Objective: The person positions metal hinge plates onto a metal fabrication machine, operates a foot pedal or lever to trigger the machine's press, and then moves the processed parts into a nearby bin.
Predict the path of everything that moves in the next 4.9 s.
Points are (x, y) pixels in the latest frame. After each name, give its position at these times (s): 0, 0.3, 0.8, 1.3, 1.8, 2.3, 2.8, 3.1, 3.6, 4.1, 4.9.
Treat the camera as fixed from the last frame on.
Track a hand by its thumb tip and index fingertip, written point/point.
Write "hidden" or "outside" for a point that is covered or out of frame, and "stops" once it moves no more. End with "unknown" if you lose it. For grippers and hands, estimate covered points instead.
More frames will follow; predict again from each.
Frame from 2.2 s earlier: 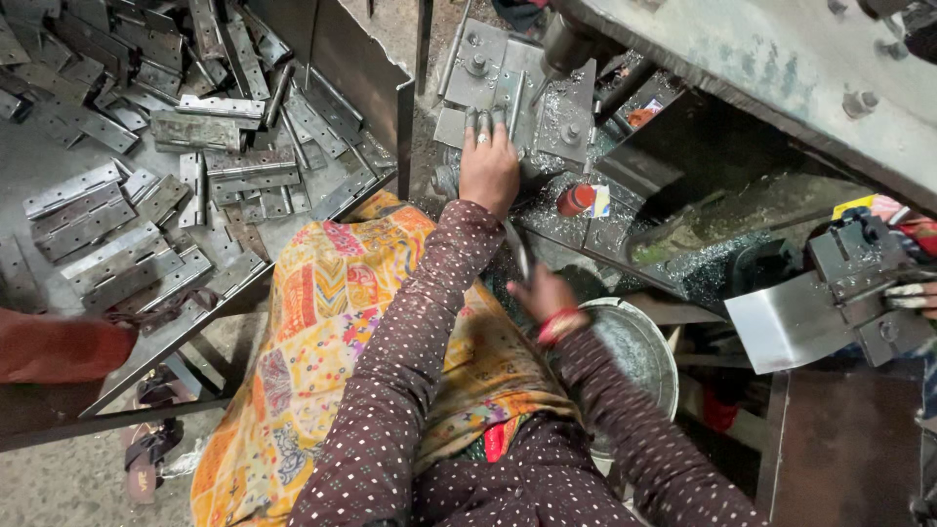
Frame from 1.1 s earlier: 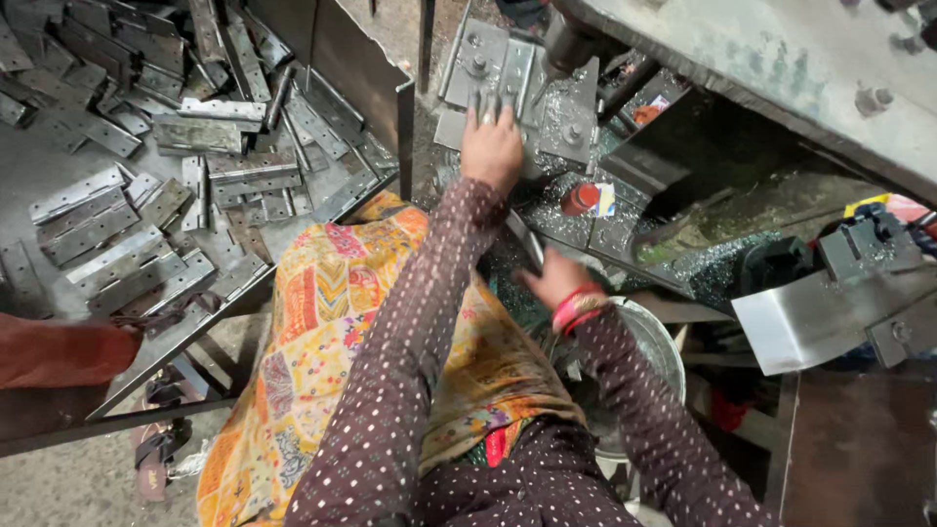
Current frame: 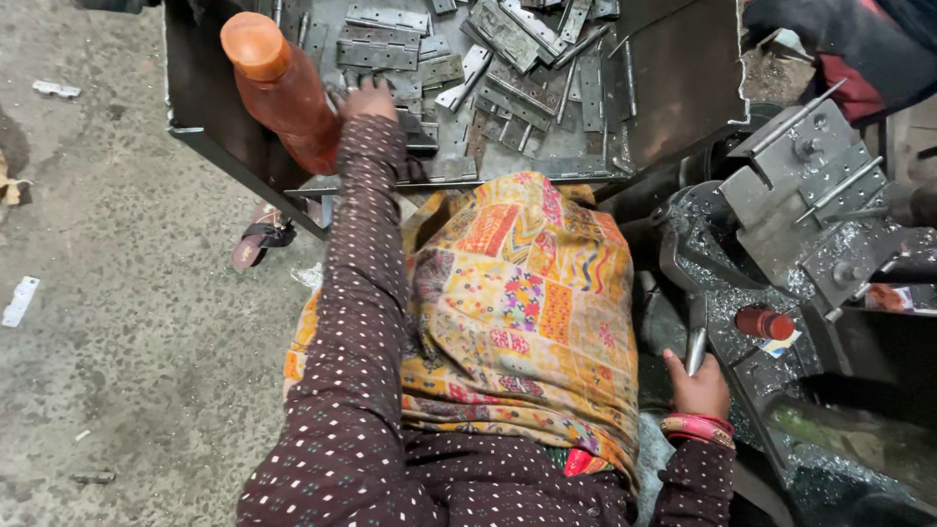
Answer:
steel lever handle: (695, 346) (694, 348) (677, 340) (678, 332) (674, 329) (696, 326) (670, 326) (673, 324) (660, 329) (676, 325) (661, 333)
steel hinge plate: (837, 181) (837, 181) (837, 181) (837, 181) (837, 181) (837, 181) (866, 158) (869, 160) hidden hidden hidden
steel hinge plate: (398, 132) (390, 101) (607, 118) (775, 212) (778, 223) (775, 227) (789, 204) (793, 205) (799, 197) (824, 181) (831, 165)
left hand: (380, 98)/(378, 83) (382, 78)/(386, 82) (594, 133)/(628, 119) (745, 254)/(766, 236) (748, 275)/(772, 257) (748, 274)/(767, 244) (766, 244)/(780, 222) (763, 252)/(769, 232) (775, 237)/(776, 219) (790, 231)/(788, 218) (789, 214)/(779, 212)
right hand: (667, 353)/(685, 371) (667, 356)/(685, 374) (652, 353)/(673, 361) (651, 347)/(672, 359) (647, 343)/(669, 357) (667, 339)/(698, 352) (649, 341)/(671, 354) (644, 346)/(673, 352) (641, 339)/(662, 350) (644, 344)/(673, 349) (637, 344)/(659, 350)

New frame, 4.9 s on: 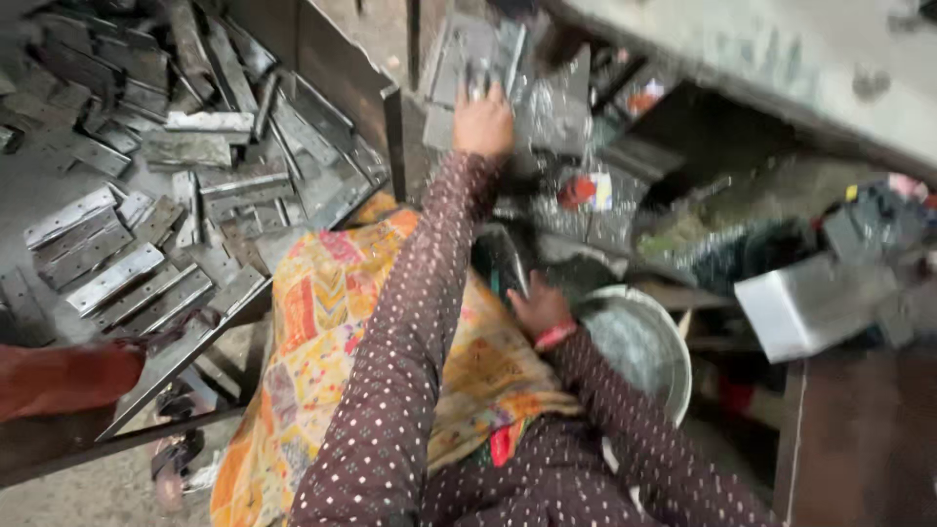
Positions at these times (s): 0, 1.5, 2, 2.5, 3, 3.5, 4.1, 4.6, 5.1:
steel lever handle: (514, 269) (522, 246) (511, 269) (523, 244) (522, 242) (512, 261) (514, 258) (532, 264) (536, 265)
steel hinge plate: (498, 62) (480, 127) (485, 124) (492, 99) (494, 98) (495, 82) (486, 57) (504, 75) (504, 75)
left hand: (502, 118)/(500, 120) (473, 159)/(458, 124) (492, 167)/(487, 135) (506, 136)/(497, 122) (502, 150)/(495, 137) (501, 143)/(495, 131) (501, 115)/(496, 118) (223, 248)/(223, 246) (104, 275)/(109, 270)
right hand: (503, 294)/(526, 282) (510, 278)/(543, 264) (505, 296)/(528, 284) (514, 277)/(542, 264) (512, 275)/(546, 255) (504, 292)/(531, 274) (512, 288)/(531, 281) (517, 285)/(545, 279) (522, 288)/(548, 284)

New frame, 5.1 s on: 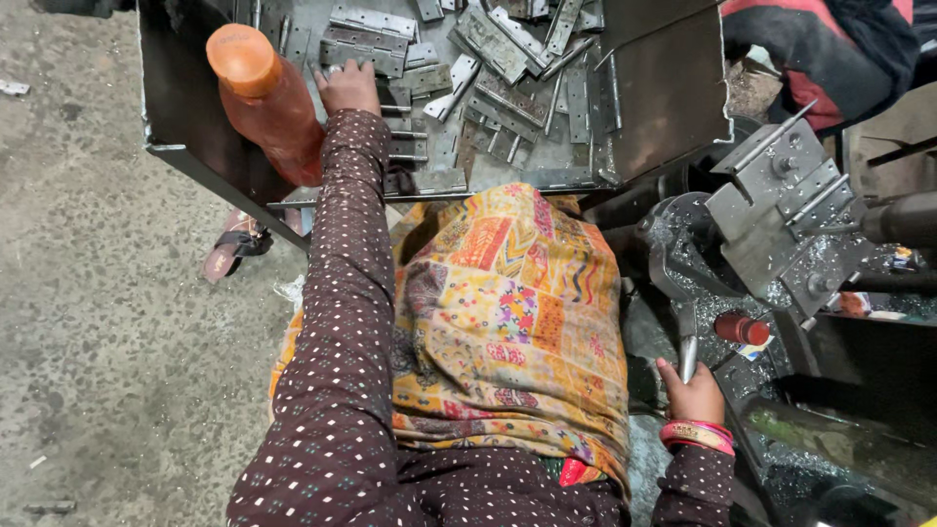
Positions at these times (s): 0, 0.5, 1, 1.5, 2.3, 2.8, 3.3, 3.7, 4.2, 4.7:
steel lever handle: (687, 353) (674, 349) (675, 332) (688, 334) (689, 323) (685, 331) (669, 347) (700, 356) (700, 348) (694, 339)
steel hinge plate: (810, 196) (810, 196) (810, 196) (818, 180) (845, 165) hidden hidden hidden hidden hidden
shiny steel hinge plate: (373, 95) (541, 84) (787, 246) (784, 234) (810, 217) (807, 213) (807, 224) (698, 303) (680, 317) (716, 301)
left hand: (362, 76)/(365, 73) (533, 108)/(554, 76) (740, 292)/(753, 256) (756, 258)/(762, 235) (768, 253)/(766, 236) (762, 248)/(756, 236) (780, 261)/(783, 245) (661, 320)/(693, 296) (646, 337)/(674, 318) (680, 331)/(720, 301)
right hand: (660, 360)/(679, 374) (651, 359)/(673, 372) (645, 352)/(672, 363) (662, 347)/(689, 361) (663, 342)/(688, 355) (655, 349)/(685, 360) (645, 360)/(667, 362) (669, 370)/(701, 388) (668, 361)/(697, 379) (660, 364)/(692, 375)

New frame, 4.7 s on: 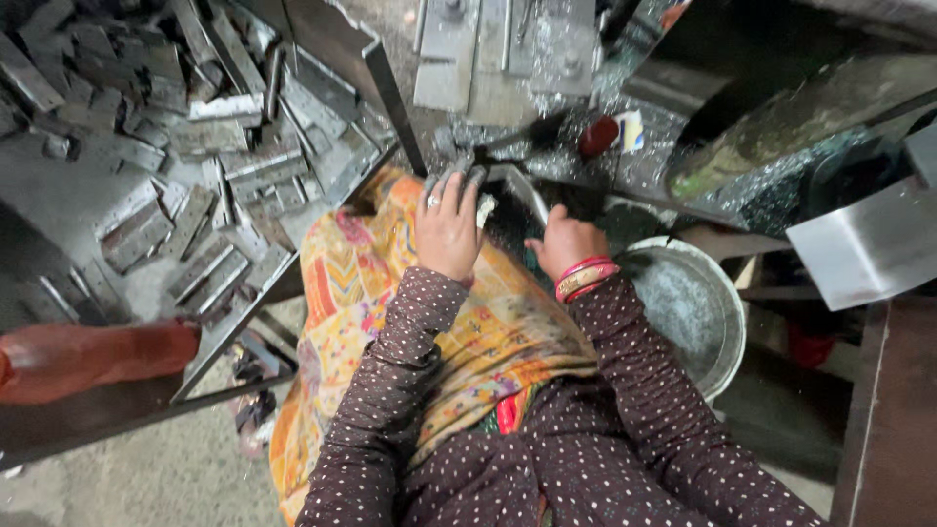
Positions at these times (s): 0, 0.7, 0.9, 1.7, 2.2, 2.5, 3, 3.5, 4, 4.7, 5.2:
steel lever handle: (533, 201) (531, 223) (533, 215) (532, 202) (530, 207) (531, 207) (533, 203) (523, 219) (529, 220) stops
shiny steel hinge plate: (457, 181) (491, 1) outside (492, 82) (480, 94) (482, 74) (488, 71) (481, 62) (483, 41) (488, 10) outside
left hand: (479, 219)/(475, 172) (494, 62)/(492, 54) (493, 63)/(490, 55) (507, 117)/(502, 94) (487, 130)/(455, 98) (494, 109)/(480, 81) (497, 117)/(493, 101) (485, 119)/(483, 89) (491, 95)/(487, 81) (499, 79)/(498, 66) (505, 56)/(503, 49)

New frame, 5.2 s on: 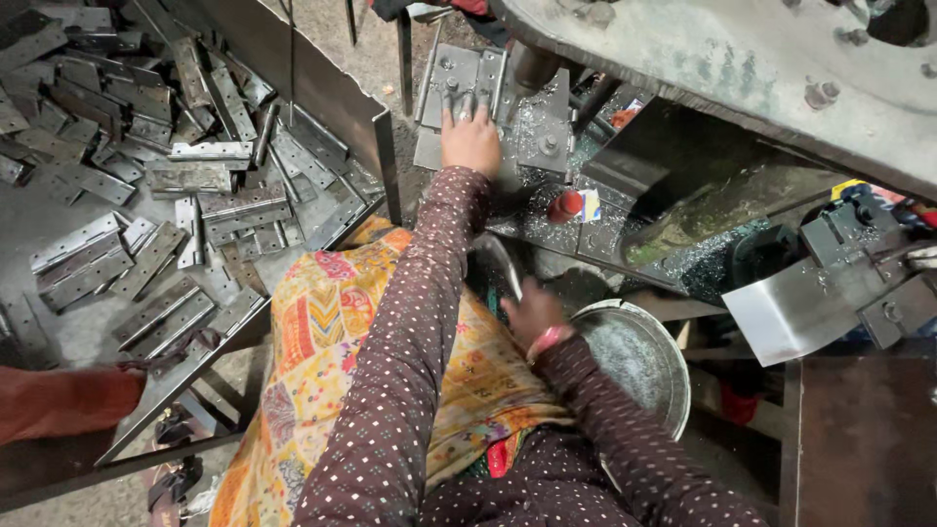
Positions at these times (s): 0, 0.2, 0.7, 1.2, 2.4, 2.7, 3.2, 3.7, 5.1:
steel lever handle: (508, 272) (506, 275) (530, 272) (537, 270) (539, 268) (522, 265) (521, 265) (520, 252) (514, 266)
dull steel hinge plate: (83, 271) (83, 271) (83, 271) (83, 271) (115, 263) (127, 288) (421, 139) (488, 157) (490, 116)
left hand: (491, 134)/(488, 127) (483, 141)/(480, 142) (235, 270)/(224, 264) (141, 319)/(144, 310) (111, 271)/(112, 265) (136, 309)/(129, 295) (398, 137)/(405, 101) (500, 198)/(474, 165) (492, 164)/(486, 154)
right hand: (503, 295)/(527, 287) (501, 299)/(522, 289) (517, 296)/(548, 284) (523, 297)/(554, 283) (524, 292)/(557, 280) (511, 290)/(536, 268) (512, 295)/(541, 285) (510, 284)/(543, 270) (505, 296)/(530, 284)

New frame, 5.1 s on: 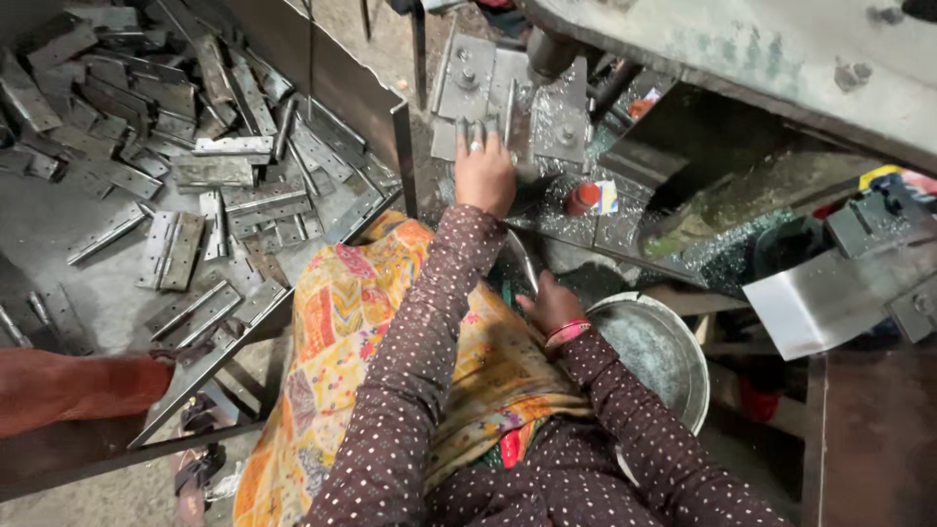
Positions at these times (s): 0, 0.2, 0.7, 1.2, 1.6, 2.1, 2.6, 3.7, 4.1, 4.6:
steel lever handle: (526, 263) (532, 239) (526, 255) (523, 267) (532, 250) (529, 255) (534, 254) (529, 248) (522, 259) (522, 263)
dull steel hinge plate: (499, 114) (503, 104) (503, 91) (499, 72) (507, 152) (524, 140) (471, 137) (497, 112) (494, 114) (500, 91)
left hand: (502, 162)/(497, 151) (507, 157)/(503, 146) (508, 145)/(506, 132) (503, 130)/(502, 125) (501, 202)/(501, 185) (510, 162)/(499, 131) (472, 165)/(452, 133) (507, 155)/(500, 143) (500, 166)/(494, 153) (503, 149)/(499, 141)
right hand: (517, 294)/(542, 282) (524, 272)/(556, 259) (522, 293)/(550, 273) (518, 297)/(540, 287) (525, 262)/(556, 240) (540, 247)/(578, 226) (531, 259)/(562, 240) (521, 276)/(550, 265) (516, 294)/(539, 278) (517, 290)/(536, 281)

